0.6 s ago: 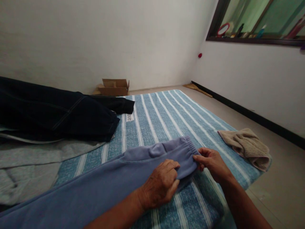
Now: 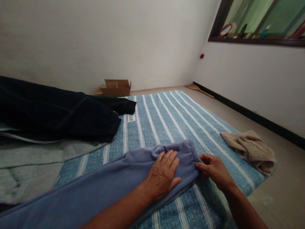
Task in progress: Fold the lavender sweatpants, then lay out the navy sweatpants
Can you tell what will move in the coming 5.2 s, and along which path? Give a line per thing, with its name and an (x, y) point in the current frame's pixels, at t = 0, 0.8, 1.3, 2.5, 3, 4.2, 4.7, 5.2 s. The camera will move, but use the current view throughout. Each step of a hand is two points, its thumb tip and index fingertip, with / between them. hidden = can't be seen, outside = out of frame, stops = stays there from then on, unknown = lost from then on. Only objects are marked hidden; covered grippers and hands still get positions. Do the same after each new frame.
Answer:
lavender sweatpants: (105, 190) (69, 215) outside (93, 204) (92, 207) (101, 192) (110, 181) (106, 184)
left hand: (180, 179)/(180, 161) (183, 188)/(181, 161) (139, 153)/(139, 155) (131, 154)/(131, 139) (131, 156)/(133, 143) (139, 157)/(146, 151) (158, 167)/(157, 151) (161, 174)/(159, 152)
right hand: (195, 163)/(197, 166) (173, 155)/(173, 158) (174, 156)/(173, 158) (177, 151)/(177, 146) (165, 150)/(168, 148) (176, 144)/(179, 140) (188, 142)/(189, 148) (190, 143)/(192, 149)

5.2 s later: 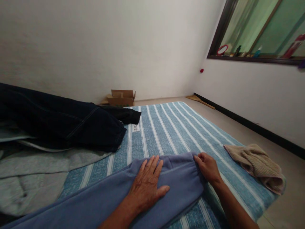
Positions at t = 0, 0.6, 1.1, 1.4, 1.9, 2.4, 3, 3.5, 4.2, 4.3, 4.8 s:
lavender sweatpants: (114, 195) outside outside outside outside outside outside outside outside outside outside
right hand: (194, 155)/(197, 162) (195, 166)/(199, 158) (172, 178)/(169, 171) (168, 182)/(167, 169) (167, 183)/(167, 169) (168, 183)/(167, 169) (168, 184)/(168, 169) (153, 177)/(151, 169) (139, 172)/(135, 172) (139, 173)/(135, 172) (135, 171)/(134, 171)

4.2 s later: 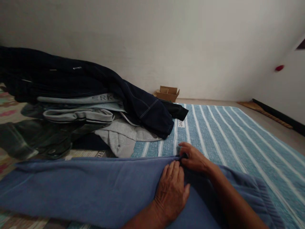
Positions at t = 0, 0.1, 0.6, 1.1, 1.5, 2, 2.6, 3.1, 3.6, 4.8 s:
lavender sweatpants: (138, 190) (140, 188) (142, 188) (137, 199) outside outside outside outside outside outside
left hand: (187, 185)/(184, 168) (187, 185)/(183, 168) (188, 184)/(184, 168) (193, 188)/(183, 166) (177, 196)/(171, 173) (70, 177)/(78, 168) (65, 170)/(73, 163) (55, 163)/(63, 155) (24, 175)/(20, 179) (31, 175)/(37, 175)
right hand: (184, 160)/(180, 159) (184, 161)/(180, 158) (181, 158)/(179, 157) (180, 157)/(179, 157) (173, 172)/(169, 172) (137, 221)/(128, 225) (94, 228)/(101, 192) (94, 227)/(104, 189) (98, 219)/(106, 189) (113, 172)/(121, 168)

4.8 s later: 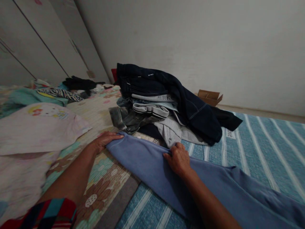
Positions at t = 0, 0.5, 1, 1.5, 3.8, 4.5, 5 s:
lavender sweatpants: (193, 183) (190, 182) (190, 181) (192, 184) (250, 215) (262, 215) (256, 210)

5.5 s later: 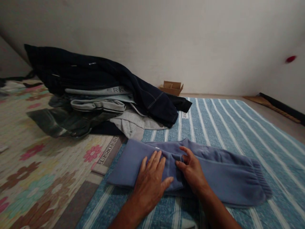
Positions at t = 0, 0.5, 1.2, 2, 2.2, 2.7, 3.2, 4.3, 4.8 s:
left hand: (168, 177)/(166, 159) (174, 187)/(168, 161) (173, 179)/(167, 157) (166, 185)/(166, 158) (156, 168)/(150, 150) (152, 166)/(144, 149) (174, 169)/(181, 159) (181, 178)/(185, 161) (184, 183)/(186, 160)
right hand: (176, 160)/(178, 148) (177, 164)/(178, 152) (178, 161)/(179, 151) (169, 177)/(169, 160) (165, 178)/(169, 158) (162, 178)/(169, 156) (180, 179)/(179, 161) (256, 174)/(256, 172) (267, 153)/(272, 141)

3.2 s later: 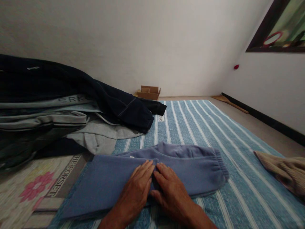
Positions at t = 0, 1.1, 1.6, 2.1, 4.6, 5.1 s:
lavender sweatpants: (152, 175) (154, 178) (153, 179) (157, 177) (81, 204) (121, 186)
left hand: (149, 180)/(157, 167) (157, 188)/(161, 168) (160, 192)/(162, 167) (162, 193)/(161, 157) unknown
right hand: (156, 190)/(154, 170) (219, 164)/(221, 162) (215, 147)/(221, 135) unknown

